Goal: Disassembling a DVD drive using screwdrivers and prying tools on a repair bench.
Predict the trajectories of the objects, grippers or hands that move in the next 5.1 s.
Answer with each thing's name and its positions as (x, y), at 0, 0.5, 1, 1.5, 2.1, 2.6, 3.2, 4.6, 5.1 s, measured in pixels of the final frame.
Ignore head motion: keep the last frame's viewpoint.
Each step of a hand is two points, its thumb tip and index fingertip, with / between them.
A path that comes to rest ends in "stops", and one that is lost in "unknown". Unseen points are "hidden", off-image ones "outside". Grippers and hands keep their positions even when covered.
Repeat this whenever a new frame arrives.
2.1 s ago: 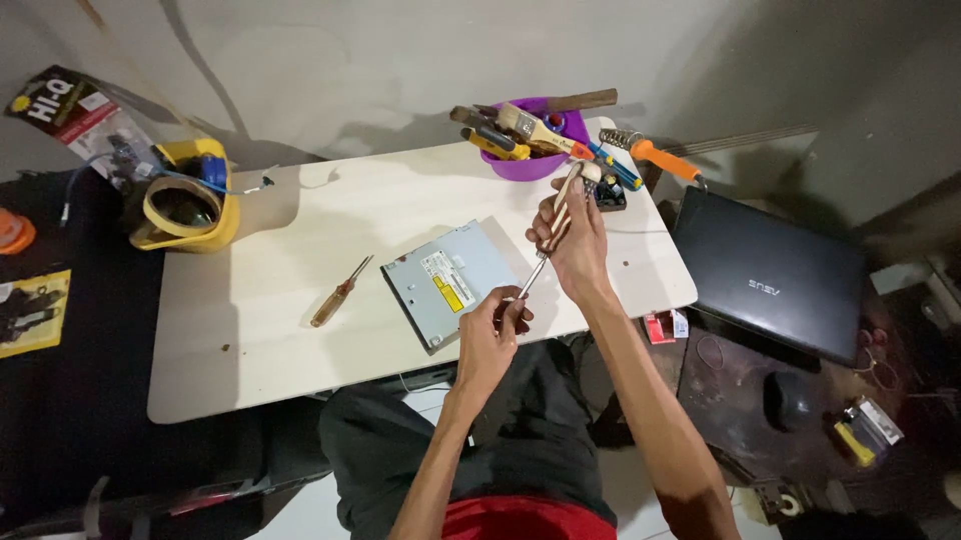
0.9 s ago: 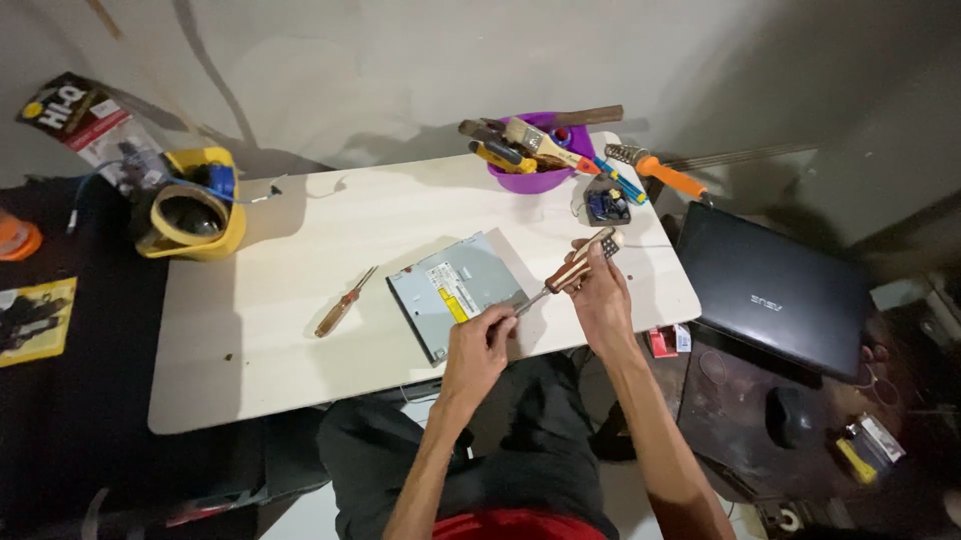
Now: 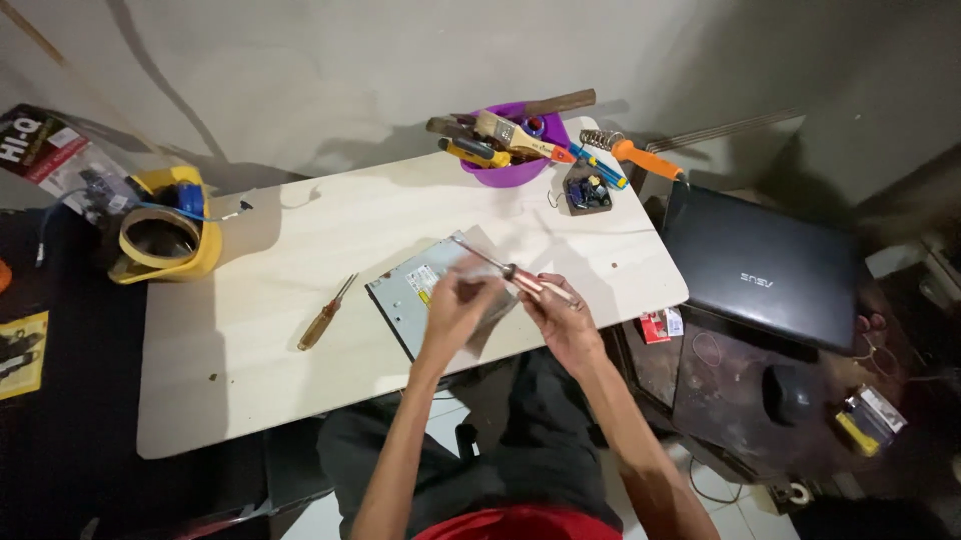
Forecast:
large screwdriver with stars-and-stripes handle: (522, 279) (487, 273) (488, 275) (487, 275) (489, 276) (492, 277) stops
left hand: (510, 279)/(494, 264) (495, 263)/(498, 280) (500, 267)/(502, 281) (497, 266)/(501, 281) (498, 266)/(500, 283) (504, 265)/(502, 287) (505, 263)/(505, 281) (504, 272)/(507, 264) (509, 275)/(508, 253)
right hand: (540, 291)/(538, 277) (583, 216)/(577, 207) (599, 212)/(596, 209) (591, 212)/(593, 206) (593, 209)/(591, 203) (597, 209)/(590, 201) (598, 211)/(596, 208) (532, 259)/(530, 246) (488, 261)/(486, 249)

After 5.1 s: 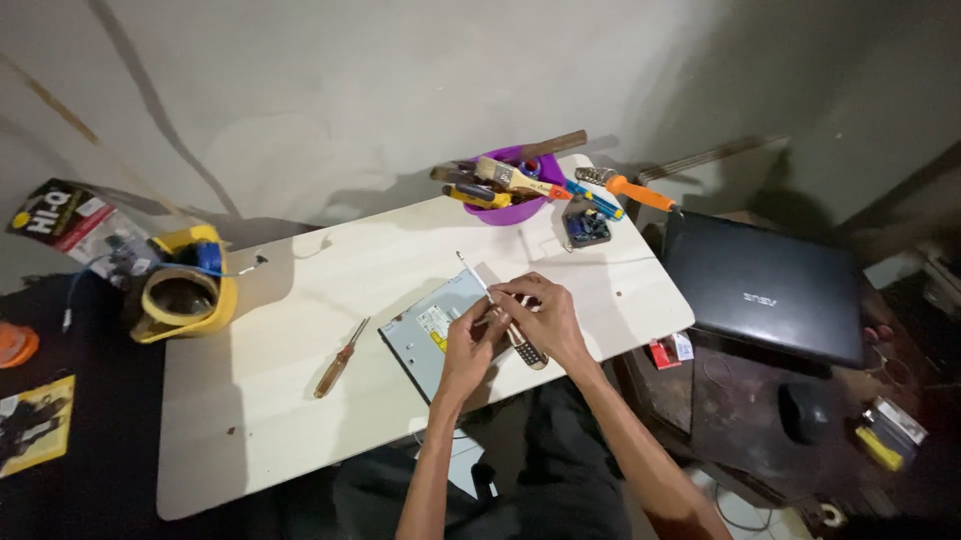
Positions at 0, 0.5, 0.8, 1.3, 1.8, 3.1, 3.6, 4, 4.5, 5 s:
large screwdriver with stars-and-stripes handle: (503, 314) (505, 315) (501, 322) (502, 336) (506, 334) (508, 329) (499, 321) (528, 307) (535, 283) (513, 291)
left hand: (513, 312)/(511, 291) (510, 313)/(507, 291) (507, 317)/(506, 297) (489, 311)/(510, 314) (510, 327)/(510, 302) (513, 324)/(515, 305) (501, 319)/(497, 301) (479, 308)/(480, 286) (483, 304)/(491, 294) (518, 331)/(518, 314)
right hand: (492, 299)/(490, 288) (581, 306)/(579, 298) (510, 357)/(512, 328) (521, 359)/(507, 345) (524, 328)/(515, 330) (513, 306)/(502, 306) (525, 354)/(517, 322) (551, 331)/(554, 310) (535, 272)/(547, 235) (503, 287)/(513, 238)

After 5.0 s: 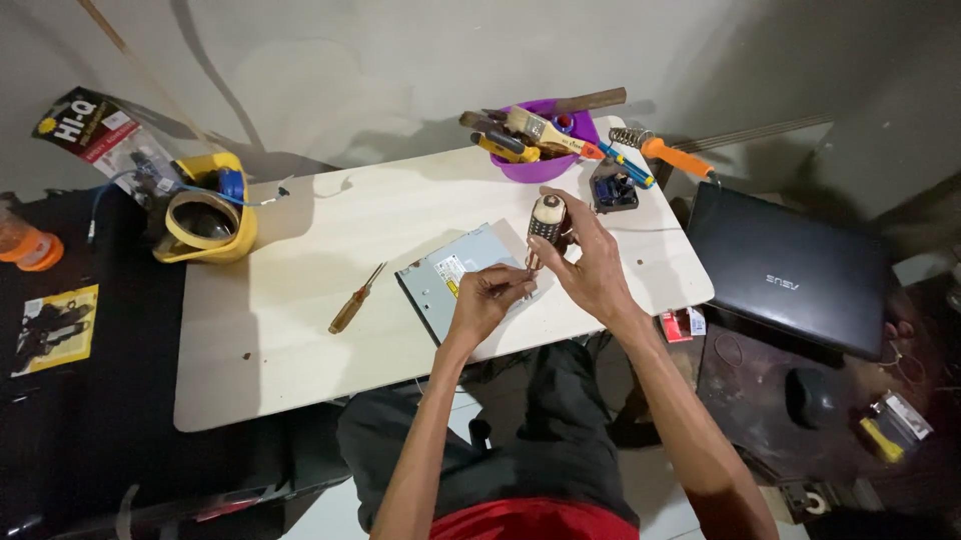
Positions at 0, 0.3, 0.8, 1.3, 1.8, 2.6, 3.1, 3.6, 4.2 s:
large screwdriver with stars-and-stripes handle: (539, 246) (538, 245) (536, 251) (542, 250) (544, 256) (530, 269) (529, 260) (540, 260) (518, 253)
left hand: (539, 288)/(540, 271) (538, 288)/(540, 271) (536, 290)/(540, 276) (537, 291)/(534, 281) (535, 290)/(533, 284) (532, 299)/(525, 295) (540, 296)/(532, 291) (534, 300)/(527, 298) (531, 296)/(526, 297)
right hand: (532, 239)/(547, 189) (528, 240)/(544, 192) (517, 245)/(535, 196) (526, 247)/(530, 200) (532, 223)/(529, 230) (502, 225)/(497, 259) (517, 204)/(521, 248) (532, 219)/(524, 238) (516, 222)/(506, 213)

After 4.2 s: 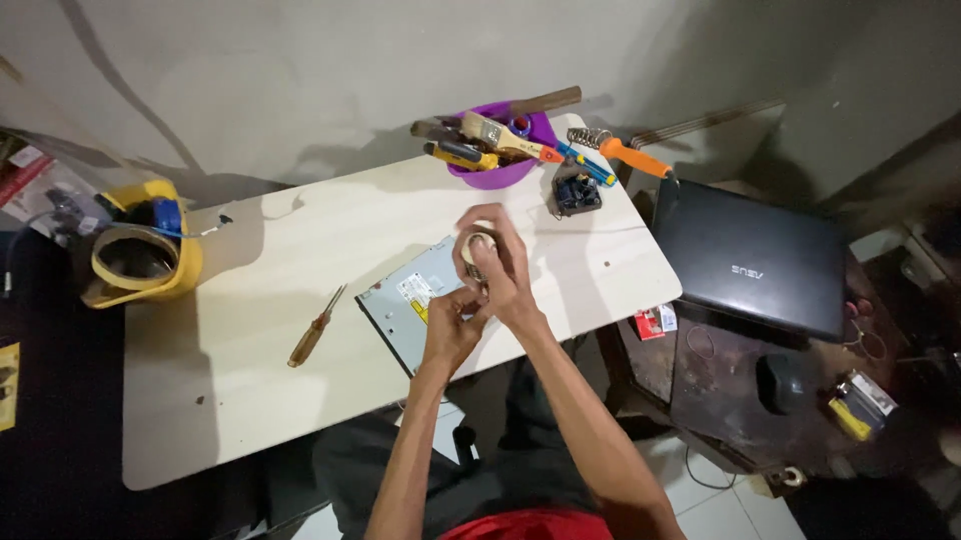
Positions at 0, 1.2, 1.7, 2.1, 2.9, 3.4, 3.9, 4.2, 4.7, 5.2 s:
large screwdriver with stars-and-stripes handle: (479, 267) (500, 260) (500, 258) (500, 261) (492, 256) (515, 262) (523, 268) (537, 286) (540, 297) (534, 295)
left hand: (498, 307)/(493, 308) (511, 296)/(501, 292) (506, 298)/(502, 287) (506, 300)/(501, 292) (504, 300)/(500, 292) (509, 307)/(502, 286) (505, 309)/(499, 302) stops
right hand: (469, 240)/(460, 230) (529, 211)/(484, 191) (516, 220)/(497, 210) (509, 234)/(501, 208) (489, 237)/(494, 200) (496, 244)/(505, 210) (511, 265)/(534, 238) (540, 295)/(583, 231) (537, 301)/(563, 268) (537, 301)/(580, 244)

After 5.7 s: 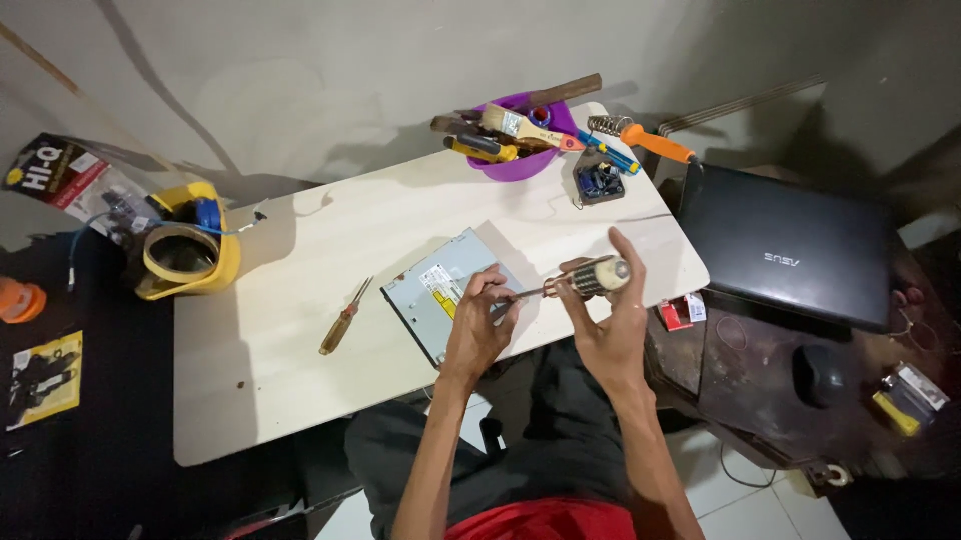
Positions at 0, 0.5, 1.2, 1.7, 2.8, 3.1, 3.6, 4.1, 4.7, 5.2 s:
large screwdriver with stars-and-stripes handle: (563, 285) (592, 289) (522, 291) (542, 234) (451, 195) (451, 195) (448, 192) (450, 191) stops
left hand: (520, 305)/(518, 300) (515, 289)/(512, 292) (492, 272)/(498, 281) (435, 256)/(436, 238) (463, 224)/(462, 227) (462, 222)/(461, 224) (461, 222)/(462, 223) (461, 223)/(462, 224) (461, 233)/(467, 229) (465, 231)/(467, 228)
right hand: (563, 287)/(619, 234) (624, 291)/(638, 284) (559, 297)/(547, 306) (554, 231)/(580, 218) (416, 191)/(435, 147) (418, 186)/(433, 144) (415, 184)/(431, 143) (414, 181)/(440, 147) (410, 173)/(428, 152) (431, 146)/(428, 154)

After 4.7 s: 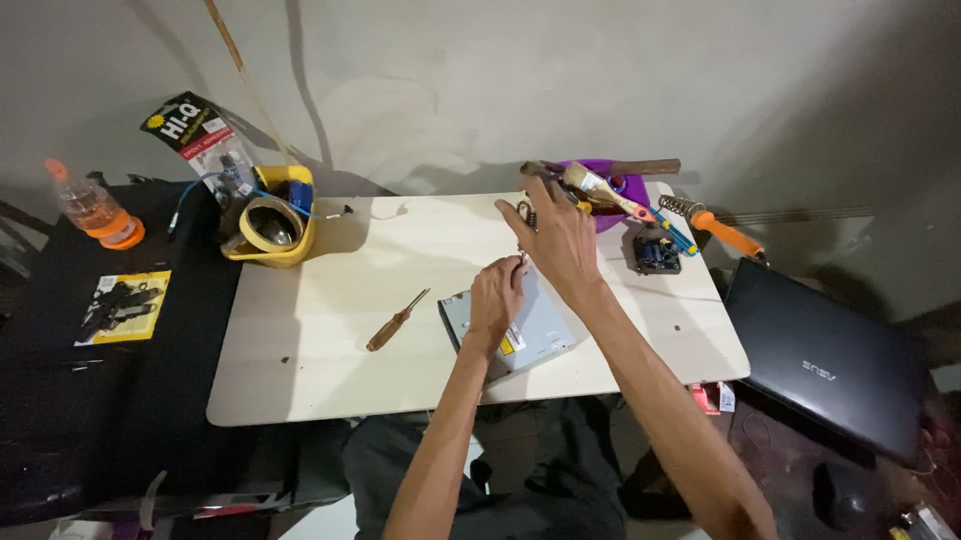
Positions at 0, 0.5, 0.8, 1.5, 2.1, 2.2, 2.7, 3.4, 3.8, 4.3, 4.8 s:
left hand: (519, 271)/(525, 268) (523, 270)/(525, 267) (524, 270)/(525, 267) (526, 273)/(526, 268) (528, 267)/(526, 267) (530, 266)/(525, 267) (535, 262)/(532, 261) (540, 258)/(525, 264) (545, 262)/(532, 265) stops
right hand: (503, 206)/(523, 192) (526, 187)/(521, 193) (542, 178)/(533, 197) (535, 177)/(543, 207) (524, 200)/(550, 183) (526, 211)/(534, 188) (541, 229)/(541, 211) (511, 210)/(522, 178) (512, 224)/(533, 196) (522, 228)/(529, 211) (536, 237)/(532, 221)

